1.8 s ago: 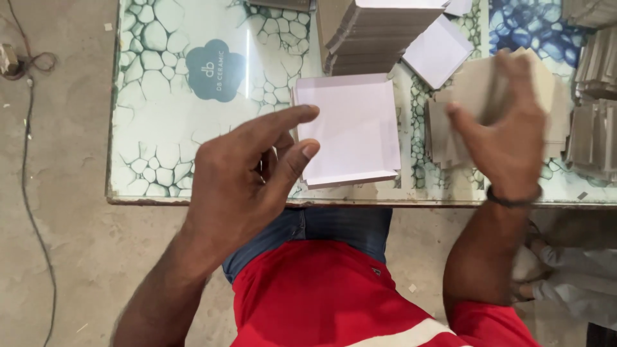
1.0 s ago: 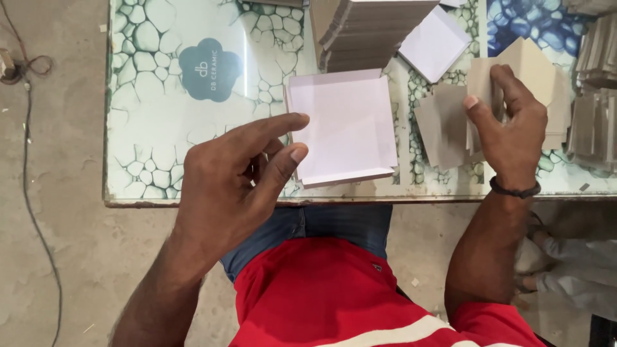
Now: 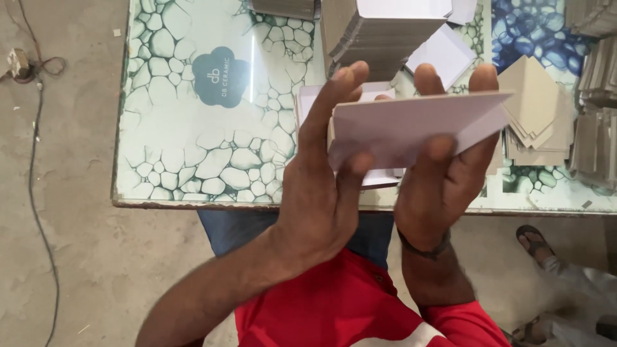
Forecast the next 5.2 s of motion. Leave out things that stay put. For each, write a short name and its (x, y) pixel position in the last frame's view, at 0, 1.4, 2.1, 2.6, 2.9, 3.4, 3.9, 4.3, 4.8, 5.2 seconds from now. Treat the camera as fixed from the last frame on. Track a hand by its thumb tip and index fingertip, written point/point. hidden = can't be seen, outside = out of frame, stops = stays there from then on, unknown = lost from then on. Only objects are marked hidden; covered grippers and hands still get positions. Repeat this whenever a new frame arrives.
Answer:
white and brown cardboard box blank: (415, 130) (405, 135) (354, 136) (360, 131) (354, 136) stops
white and brown cardboard box blank: (446, 138) (446, 138) (446, 138) (446, 138) (457, 138) (503, 133) (416, 137) (425, 151) (387, 182) (428, 140)
left hand: (371, 150)/(330, 86) (363, 134)/(363, 78) (315, 124)/(299, 78) (339, 145)/(330, 111) (331, 158)/(321, 121) (330, 156)/(321, 121) (359, 150)/(350, 107) (343, 168)/(359, 106) (348, 174)/(355, 118) (374, 164)/(342, 87)
right hand: (443, 143)/(480, 88) (448, 143)/(432, 108) (386, 132)/(394, 94) (392, 146)/(394, 129) (435, 138)/(487, 95) (456, 151)/(525, 91) (448, 157)/(449, 124) (510, 174)/(467, 119) (464, 146)/(473, 130) (449, 151)/(470, 111)

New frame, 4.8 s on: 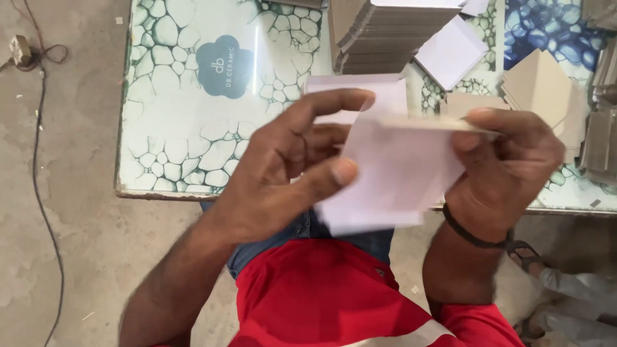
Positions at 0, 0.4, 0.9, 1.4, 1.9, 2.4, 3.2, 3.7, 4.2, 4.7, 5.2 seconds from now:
white and brown cardboard box blank: (397, 172) (449, 127) (433, 142) (374, 119) (362, 120) (342, 100) stops
white and brown cardboard box blank: (472, 104) (472, 104) (472, 104) (472, 104) (472, 104) (466, 117) (464, 139) (450, 145) (426, 147) (447, 124) (437, 122)
left hand: (357, 162)/(365, 102) (385, 152)/(354, 65) (362, 160)/(370, 133) (319, 110)/(295, 31) (340, 134)/(330, 98) (325, 129)/(320, 107) (383, 141)/(376, 88) (378, 154)/(382, 124) (376, 150)/(388, 127) (356, 150)/(375, 112) (346, 130)/(361, 112)
right hand: (480, 135)/(490, 118) (464, 140)/(489, 97) (452, 160)/(448, 140) (408, 104)/(436, 66) (411, 124)/(419, 107) (434, 128)/(494, 91) (446, 161)/(473, 108) (477, 170)/(454, 106) (477, 143)/(474, 90) (487, 128)/(518, 57) (504, 142)/(494, 98)

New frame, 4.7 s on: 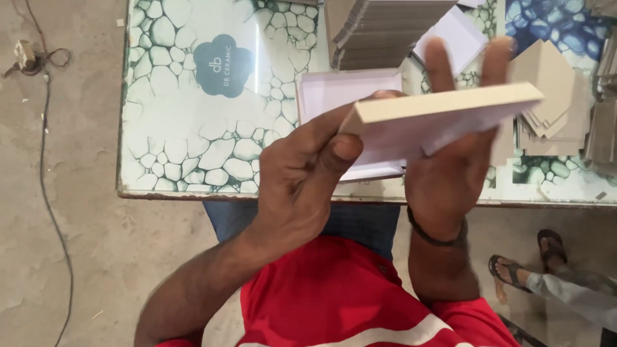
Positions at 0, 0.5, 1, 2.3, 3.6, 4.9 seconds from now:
white and brown cardboard box blank: (434, 123) (427, 122) (367, 110) (334, 94) stops
white and brown cardboard box blank: (469, 109) (469, 109) (469, 109) (469, 109) (454, 119) (437, 140)
left hand: (349, 151)/(368, 113) (340, 131)/(355, 113) (327, 114)/(284, 39) (330, 148)/(323, 115) (370, 133)/(367, 74) (390, 120)/(368, 47)
right hand: (482, 126)/(514, 53) (501, 139)/(489, 95) (424, 90)/(433, 51) (441, 104)/(478, 73) (447, 139)/(508, 73) (489, 157)/(481, 82)

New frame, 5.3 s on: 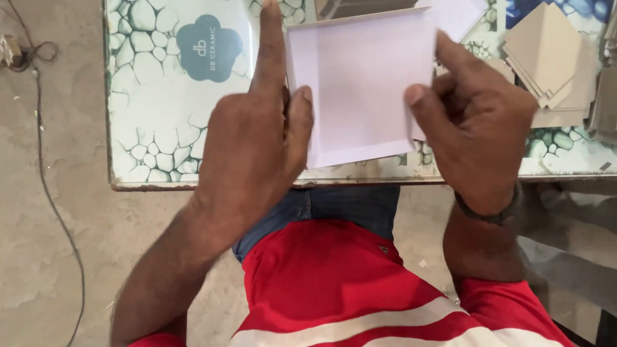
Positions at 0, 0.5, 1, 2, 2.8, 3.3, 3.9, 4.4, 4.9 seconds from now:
white and brown cardboard box blank: (362, 87) (339, 101) (340, 90) (340, 90) (340, 90) (340, 90) hidden hidden hidden
white and brown cardboard box blank: (501, 73) (501, 73) (466, 95) (407, 132) (412, 154) (461, 153) (352, 91) (350, 100) (352, 96)
left hand: (304, 98)/(253, 16) (306, 112)/(270, 38) (305, 108)/(262, 28) (364, 145)/(360, 80) (386, 161)/(399, 111) (379, 145)/(388, 103) (321, 89)/(275, 6) (329, 87)/(293, 14) (339, 118)/(315, 27)
right hand: (425, 81)/(443, 32) (438, 75)/(463, 32) (433, 108)/(503, 55) (457, 138)/(526, 89) (482, 141)/(504, 109) (540, 159)/(545, 92) (398, 82)/(427, 22) (392, 95)/(412, 46) (499, 79)/(526, 54)

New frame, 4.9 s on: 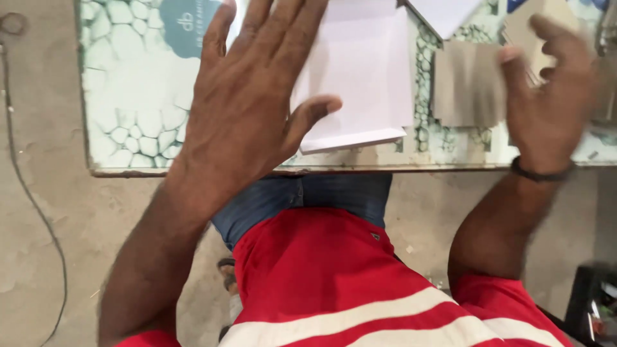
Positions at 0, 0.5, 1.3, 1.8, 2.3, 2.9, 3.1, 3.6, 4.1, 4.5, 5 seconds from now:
white and brown cardboard box blank: (469, 85) (472, 79) (458, 80) (472, 107) (409, 138) (484, 101) (462, 68) (355, 83) (347, 78) stops
white and brown cardboard box blank: hidden hidden hidden (475, 64) (475, 64) (475, 64) (475, 64) (475, 64) (475, 64) (460, 82) (474, 78)
left hand: (339, 100)/outside (336, 107)/(325, 32) (369, 91)/(337, 25) (373, 130)/(374, 88) (366, 185)/(374, 80) (352, 130)/(362, 97) (349, 100)/(349, 39) (310, 83)/outside (313, 96)/(296, 55) (298, 92)/(286, 54) (297, 87)/(284, 57)
right hand: (504, 65)/(533, 39) (441, 95)/(506, 48) (479, 103)/(557, 28) (485, 137)/(485, 81) (469, 120)/(550, 51) (564, 130)/(547, 23) (481, 99)/(497, 38) (408, 71)/(423, 31) (493, 39)/(505, 18) (433, 93)/(492, 58) (451, 92)/(515, 46)

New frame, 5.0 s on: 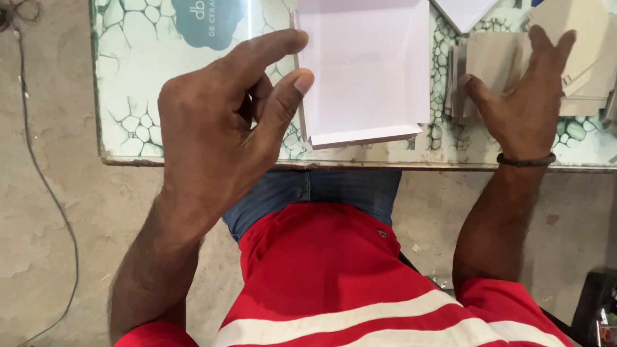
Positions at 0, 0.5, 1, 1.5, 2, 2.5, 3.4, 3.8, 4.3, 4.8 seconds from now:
white and brown cardboard box blank: (496, 69) (531, 96) (534, 67) (493, 98) (452, 128) (453, 69) (374, 59) (365, 65) stops
left hand: (308, 78)/(294, 45) (400, 85)/outside (340, 86)/(348, 12) (322, 128)/(375, 84) (381, 137)/(338, 54) (355, 85)/(344, 6) (331, 63)/outside (281, 95)/(256, 34) (294, 101)/(279, 54) (289, 107)/(278, 63)
right hand: (468, 85)/(540, 35) outside (567, 149)/outside (526, 100)/(583, 36) (464, 136)/(541, 76) (520, 88)/outside (404, 50)/(411, 20) (512, 54)/(564, 14) (441, 100)/(518, 39) (454, 95)/(525, 40)

